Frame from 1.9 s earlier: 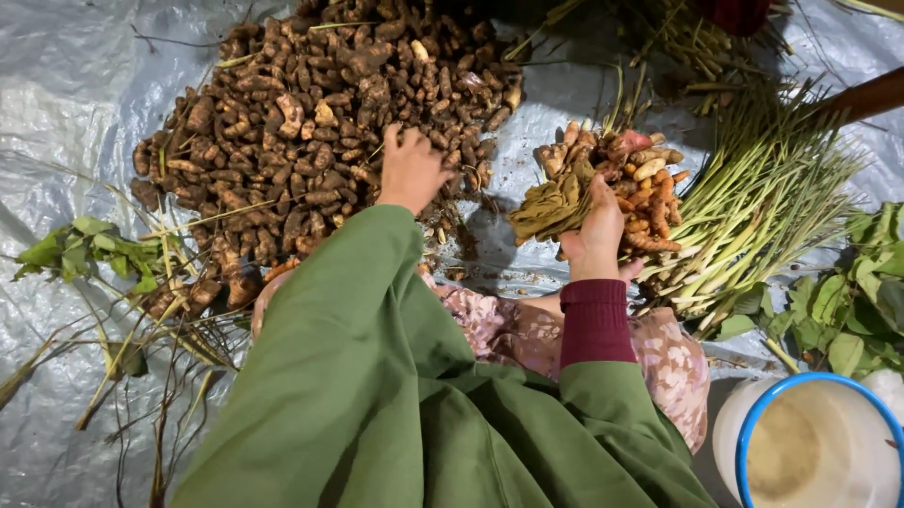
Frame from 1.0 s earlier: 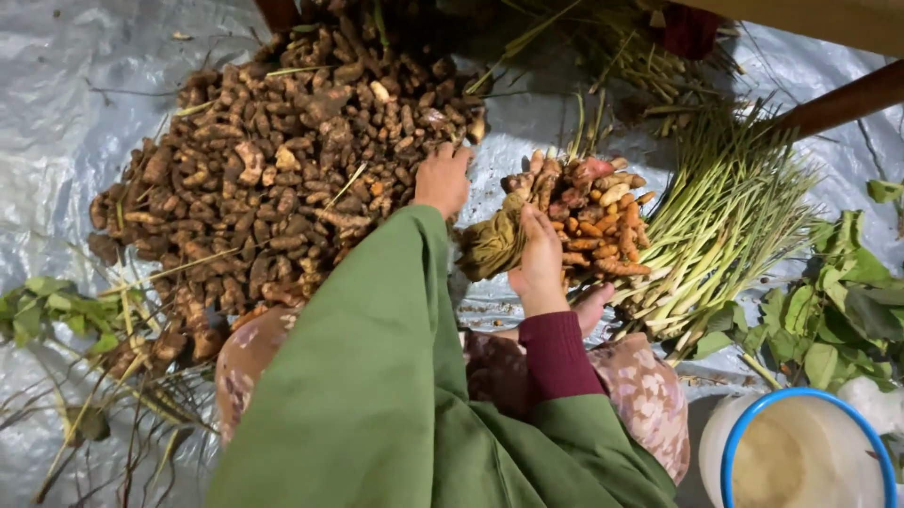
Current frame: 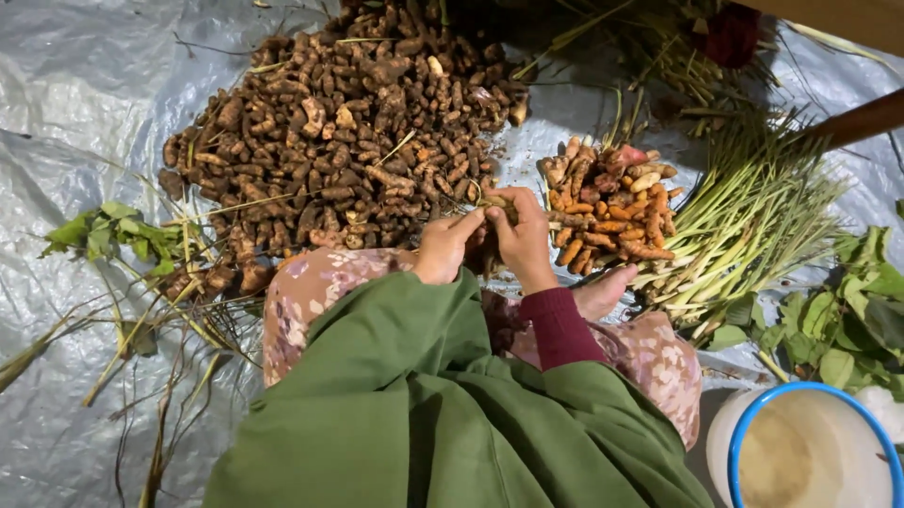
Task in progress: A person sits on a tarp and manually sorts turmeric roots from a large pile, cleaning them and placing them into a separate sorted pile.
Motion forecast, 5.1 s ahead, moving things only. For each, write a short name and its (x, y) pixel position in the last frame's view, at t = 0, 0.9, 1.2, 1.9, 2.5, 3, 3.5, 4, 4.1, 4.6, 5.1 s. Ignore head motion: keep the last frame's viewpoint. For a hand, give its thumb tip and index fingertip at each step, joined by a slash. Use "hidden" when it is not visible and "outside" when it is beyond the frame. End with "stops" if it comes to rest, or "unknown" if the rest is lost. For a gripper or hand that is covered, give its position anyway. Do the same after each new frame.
olive-brown cleaning cloth: (489, 233) (515, 241) (520, 225) (499, 226) (503, 235) (520, 235) (522, 238) (509, 238) (512, 231) (505, 226) (513, 246)
slender turmeric root: (482, 210) (512, 226) (498, 201) (493, 210) (493, 211) (505, 206) (508, 200) (505, 215) (508, 213) (489, 209) (518, 218)
left hand: (477, 214)/(478, 220) (512, 240)/(514, 235) (493, 209)/(492, 199) (494, 220)/(496, 213) (506, 225)/(499, 209) (505, 222)/(499, 207) (500, 208)/(497, 189) (508, 226)/(509, 225) (511, 224)/(514, 224) (496, 210)/(498, 213) (513, 229)/(510, 223)
right hand: (488, 206)/(488, 192) (527, 199)/(524, 195) (548, 186)/(523, 175) (498, 210)/(500, 181) (504, 205)/(503, 173) (562, 186)/(539, 168) (565, 187)/(538, 178) (518, 201)/(509, 191) (522, 198)/(513, 195) (537, 186)/(506, 185) (539, 193)/(523, 191)

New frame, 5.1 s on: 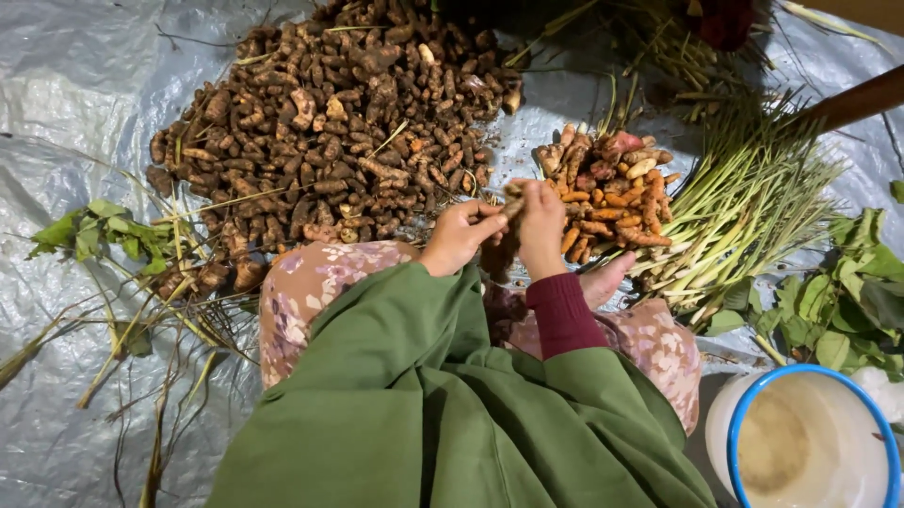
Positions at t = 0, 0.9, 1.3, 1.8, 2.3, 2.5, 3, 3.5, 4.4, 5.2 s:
slender turmeric root: (508, 209) (510, 209) (506, 211) (481, 190) (480, 186) (486, 198) (490, 192) (501, 193) (492, 213) (496, 198)
left hand: (504, 220)/(501, 214) (502, 216)/(502, 214) (498, 220)/(507, 225) (476, 188)/(479, 172) (470, 190)/(469, 179) (486, 206)/(488, 198) (490, 199)/(492, 188) (487, 204)/(490, 185) (497, 221)/(497, 218) (483, 201)/(496, 207)
right hand: (529, 183)/(513, 182) (547, 184)/(523, 183) (521, 186)/(508, 186) (488, 205)/(490, 201) (514, 194)/(505, 173) (495, 204)/(492, 185) (518, 188)/(504, 177) (545, 179)/(520, 170) (507, 195)/(500, 199) (540, 180)/(518, 172)

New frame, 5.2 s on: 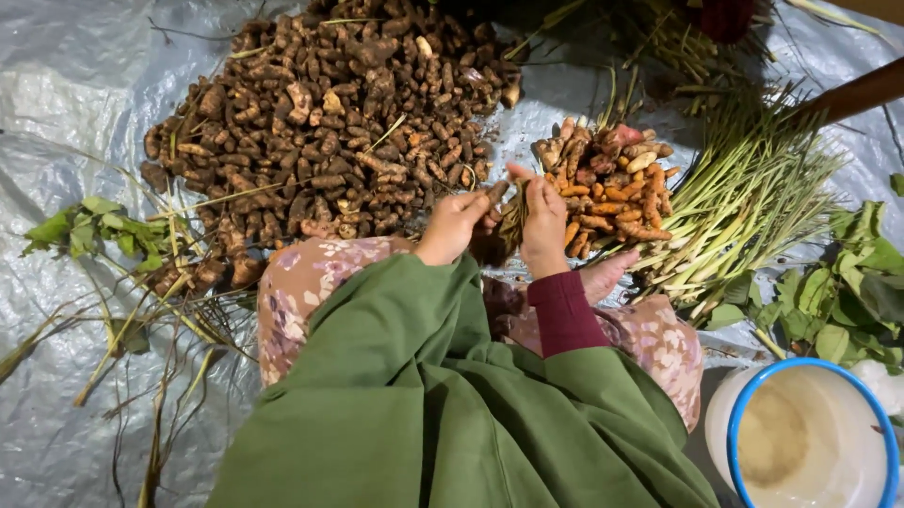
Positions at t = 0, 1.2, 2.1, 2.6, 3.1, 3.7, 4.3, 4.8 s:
olive-brown cleaning cloth: (507, 226) (518, 225) (486, 222) (500, 229) (490, 219) (503, 230) (498, 226) (492, 224)
slender turmeric root: (496, 193) (497, 191) (476, 196) (498, 202) (484, 198) (502, 200) (496, 198) (494, 188)
left hand: (483, 196)/(496, 202) (496, 205)/(497, 187) (479, 203)/(486, 201) (496, 212)/(497, 201) (488, 199)/(490, 197) (503, 206)/(500, 197) (496, 209)/(491, 211) (488, 195)/(491, 197)
right hand: (541, 175)/(518, 167) (577, 174)/(543, 167) (484, 202)/(474, 173) (519, 177)/(515, 175) (487, 198)/(487, 174) (523, 177)/(515, 169) (506, 188)/(500, 184) (494, 197)/(497, 166)

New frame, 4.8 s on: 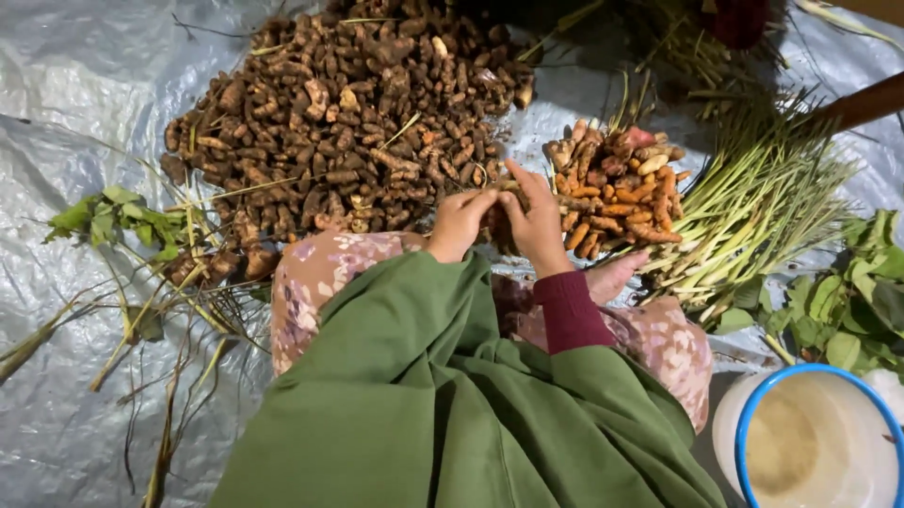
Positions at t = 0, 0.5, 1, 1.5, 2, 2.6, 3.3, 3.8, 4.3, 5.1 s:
olive-brown cleaning cloth: (499, 223) (510, 229) (509, 229) (505, 218) (502, 216) (517, 222) (507, 226) (568, 205) (575, 186) (516, 197)
slender turmeric root: (500, 186) (512, 191) (511, 192) (488, 171) (497, 182) (508, 190) (510, 188) hidden hidden hidden
knobby turmeric root: hidden hidden hidden hidden hidden hidden hidden hidden (390, 139) (472, 180)
left hand: (495, 193)/(497, 195) (504, 200)/(506, 194) (511, 201)/(507, 189) (493, 174)/(486, 148) (497, 190)/(506, 189) (505, 198)/(507, 190) (516, 198)/(511, 191) (460, 196)/(475, 180) (395, 154)/(377, 148) (487, 199)/(468, 176)
right hand: (501, 196)/(504, 165) (550, 168)/(544, 172) (541, 170)/(527, 176) (503, 183)/(509, 171) (505, 187)/(503, 168) (535, 173)/(528, 186) (526, 177)/(514, 185) (597, 188)/(637, 166) (594, 213)/(595, 171) (533, 165)/(543, 134)

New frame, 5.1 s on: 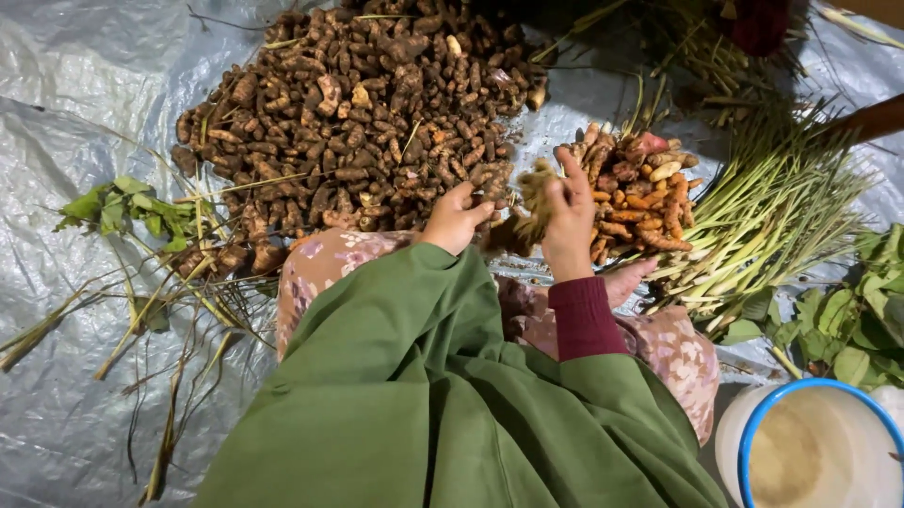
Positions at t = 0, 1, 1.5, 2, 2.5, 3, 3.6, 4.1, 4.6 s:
olive-brown cleaning cloth: (531, 205) (515, 229) (503, 240) (537, 196) (505, 209) (537, 214) (532, 213) (516, 227) (510, 211)
knobby turmeric root: (487, 186) (489, 185) (500, 198) (492, 189) (491, 214) (506, 199) (500, 202) (506, 214) (494, 218)
left hand: (501, 205)/(483, 182) (473, 169)/(489, 168) (491, 179)/(509, 186) (497, 208)/(489, 190) (497, 229)/(492, 227) (512, 225)/(503, 222) (495, 203)/(501, 187) (500, 200)/(508, 209) (492, 194)/(486, 211)
right hand: (549, 174)/(561, 144) (522, 196)/(521, 173) (521, 192)/(511, 197) (537, 191)/(551, 153) (494, 208)/(497, 187) (554, 184)/(533, 162) (571, 174)/(539, 153) (534, 182)/(529, 176) (502, 199)/(503, 191)

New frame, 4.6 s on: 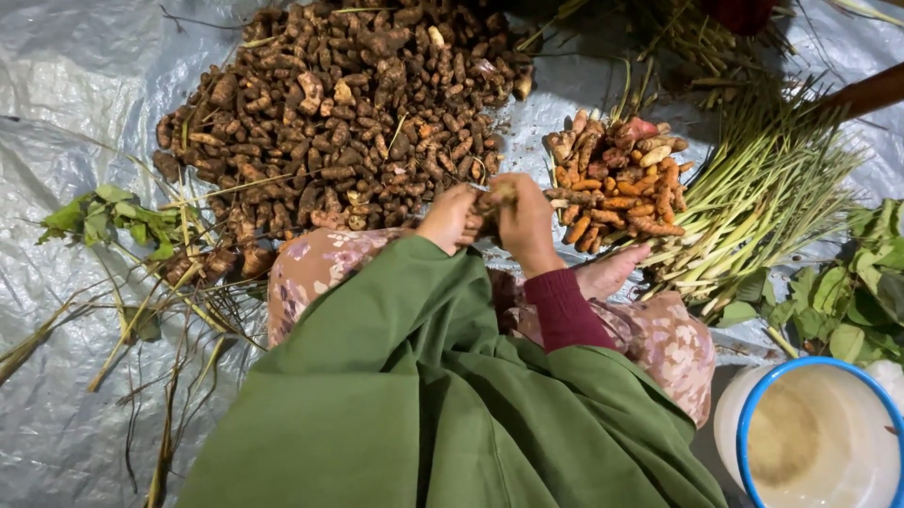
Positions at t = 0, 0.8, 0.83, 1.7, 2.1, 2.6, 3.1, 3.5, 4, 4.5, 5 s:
olive-brown cleaning cloth: (497, 202) (515, 211) (515, 211) (510, 198) (518, 217) (520, 212) (512, 209) (503, 214) (508, 205) (501, 209) (500, 220)
knobby turmeric root: (482, 209) (498, 202) (500, 202) (484, 185) (507, 202) (510, 200) (491, 190) (470, 175) (481, 180) (481, 181) (490, 190)
left hand: (478, 184)/(473, 202) (496, 220)/(505, 195) (497, 218)/(507, 192) (492, 194)/(488, 182) (503, 219)/(506, 197) (506, 222)/(514, 198) (496, 196)/(500, 181) (465, 169)/(467, 159) (484, 179)/(485, 165) (481, 181)/(483, 169) (489, 192)/(490, 174)
right hand: (489, 189)/(489, 181) (519, 173)/(522, 168) (521, 173)/(524, 168) (504, 193)/(502, 148) (532, 171)/(522, 165) (534, 168)/(532, 155) (522, 176)/(524, 163) (506, 181)/(500, 169) (487, 193)/(498, 183) (494, 185)/(496, 183) (501, 179)/(503, 183)

